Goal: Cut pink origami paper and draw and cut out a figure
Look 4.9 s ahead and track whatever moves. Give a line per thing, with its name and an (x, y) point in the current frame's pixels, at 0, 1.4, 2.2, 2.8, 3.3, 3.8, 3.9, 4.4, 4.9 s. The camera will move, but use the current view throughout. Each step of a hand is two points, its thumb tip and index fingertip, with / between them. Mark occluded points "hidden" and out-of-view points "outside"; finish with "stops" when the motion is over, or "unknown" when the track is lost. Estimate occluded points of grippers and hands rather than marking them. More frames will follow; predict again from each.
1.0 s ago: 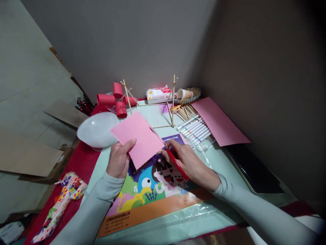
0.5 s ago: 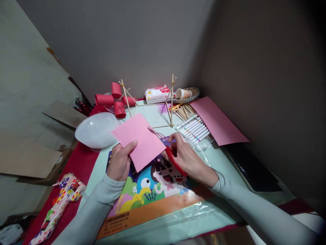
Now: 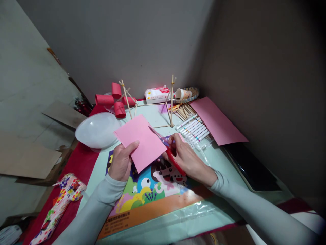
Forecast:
small pink origami paper: (141, 142) (147, 148) (148, 149) (152, 151) (152, 151) (152, 152) (149, 151) (151, 162) (148, 169)
red-handled scissors: (171, 154) (169, 147) (170, 149) (173, 150) (171, 146) (172, 147) (173, 145) (179, 137) (177, 140)
left hand: (142, 140)/(139, 136) (146, 143)/(146, 142) (149, 145)/(147, 145) (151, 148)/(152, 145) (153, 150)/(152, 146) (152, 151)/(151, 147) (150, 150)/(149, 148) (151, 157)/(154, 148) (151, 162)/(154, 159)
right hand: (164, 152)/(170, 147) (165, 147)/(171, 147) (167, 147)/(171, 144) (168, 147)/(172, 144) (166, 146)/(171, 141) (168, 145)/(172, 143) (167, 144)/(172, 141) (172, 133)/(173, 141) (167, 149)/(169, 141)

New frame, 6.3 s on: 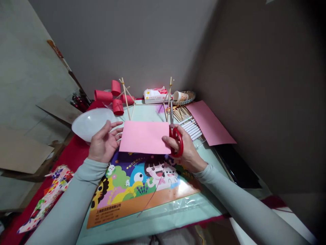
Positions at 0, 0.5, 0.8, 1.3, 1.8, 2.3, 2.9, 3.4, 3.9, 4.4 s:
small pink origami paper: (146, 137) (149, 129) (134, 150) (137, 129) (140, 136) (145, 143) (152, 140) (154, 138) (153, 139) (150, 144)
red-handled scissors: (174, 133) (183, 130) (164, 146) (170, 135) hidden hidden (165, 155) stops
left hand: (117, 121)/(124, 123) (141, 146)/(141, 133) (136, 144)/(144, 129) (137, 138)/(137, 128) (141, 144)/(140, 127) (142, 137)/(144, 134) (152, 146)/(153, 134) (146, 144)/(155, 139) (149, 140)/(155, 138) (144, 141)/(147, 131)
right hand: (163, 137)/(168, 129) (169, 132)/(174, 127) (156, 150)/(157, 148) (162, 140)/(163, 137) (161, 145)/(159, 134) (161, 149)/(151, 150) (163, 136)/(162, 137) (165, 136)/(163, 139) (164, 138)/(168, 128) (167, 147)/(159, 147)

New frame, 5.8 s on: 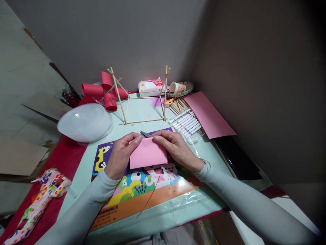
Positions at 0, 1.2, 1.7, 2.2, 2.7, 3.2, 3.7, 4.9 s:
small pink origami paper: (148, 153) (142, 149) (135, 153) (122, 158) (118, 149) (118, 145) (121, 147) (124, 148)
red-handled scissors: (146, 135) (146, 135) (146, 135) (156, 147) (162, 135) (167, 154) (166, 159) (165, 154)
left hand: (144, 138)/(143, 141) (140, 139)/(139, 138) (135, 138)/(133, 144) (120, 136)/(119, 144) (115, 131)/(115, 137) (113, 129)/(115, 130) (119, 131)/(121, 131) (121, 132)/(123, 133)
right hand: (154, 137)/(150, 141) (150, 145)/(153, 150) (159, 136)/(159, 142) (162, 147)/(164, 146) (162, 141)/(158, 126) (155, 167)/(155, 146) (153, 167)/(158, 157) (154, 158)/(155, 151)

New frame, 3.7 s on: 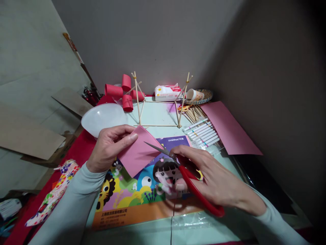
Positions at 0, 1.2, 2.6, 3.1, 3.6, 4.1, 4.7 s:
small pink origami paper: (139, 151) (141, 151) (143, 153) (144, 155) (145, 157) (146, 157) (147, 159)
red-handled scissors: (184, 171) (182, 165) (179, 161) stops
left hand: (139, 134)/(140, 134) (141, 135)/(141, 137) (145, 138)/(143, 140) (146, 138)/(145, 141) (149, 141)/(146, 143) stops
right hand: (171, 178)/(175, 167) (171, 168)/(171, 159) (168, 165)/(171, 161) (167, 164)/(171, 160) (166, 165)/(171, 159) (167, 164)/(172, 161) (167, 168)/(172, 157)

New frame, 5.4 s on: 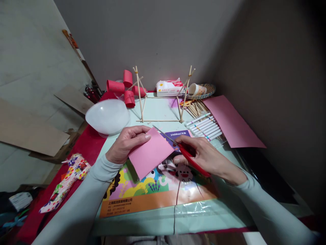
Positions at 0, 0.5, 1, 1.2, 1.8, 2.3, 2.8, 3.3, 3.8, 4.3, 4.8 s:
small pink origami paper: (151, 153) (152, 155) (155, 157) (155, 158) (155, 157) (160, 148) (163, 134) (163, 139) (162, 136) (154, 150) (144, 147)
red-handled scissors: (183, 151) (183, 155) (181, 153) (181, 154) (179, 154) (190, 136) (192, 132) (200, 128) (195, 135) (180, 149) (189, 156)
left hand: (153, 136)/(155, 135) (155, 137)/(158, 136) (159, 141)/(162, 139) (159, 141)/(163, 140) (160, 141)/(162, 141) (157, 134)/(153, 135) (156, 132)/(151, 132) (166, 147)/(166, 151) (164, 142)/(166, 142) (161, 144)/(160, 146) (148, 136)/(148, 139)
right hand: (171, 158)/(176, 149) (169, 163)/(176, 155) (171, 161)/(175, 155) (172, 157)/(175, 155) (173, 155)/(176, 160) (176, 139)/(177, 144) (176, 139)/(180, 132) (185, 133)/(186, 126) (177, 142)/(187, 127) (170, 155)/(173, 141) (173, 165)/(174, 150)

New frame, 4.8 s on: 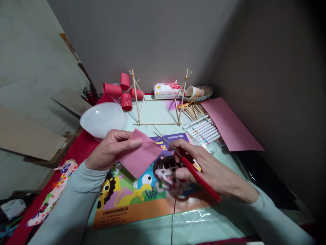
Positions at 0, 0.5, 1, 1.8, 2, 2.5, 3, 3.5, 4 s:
small pink origami paper: (139, 153) (139, 151) (141, 154) (141, 154) (140, 154) (143, 157) (145, 159) (146, 159) (148, 161)
red-handled scissors: (186, 163) (182, 167) (181, 166) (179, 164) (177, 162) (178, 162) (179, 161) (178, 160) (179, 163)
left hand: (143, 142)/(144, 145) (143, 138)/(144, 139) (146, 142)/(147, 142) (147, 141)/(148, 144) (147, 141)/(148, 143) (151, 143)/(150, 146) (152, 145)/(153, 147) (154, 147)/(153, 150) (157, 148)/(155, 152)
right hand: (169, 173)/(171, 156) (168, 178)/(170, 160) (167, 177)/(172, 164) (168, 167)/(178, 168) (165, 169)/(176, 165) (166, 163)/(181, 168) (165, 167)/(178, 164) (165, 164)/(179, 165) (164, 164)/(175, 168)

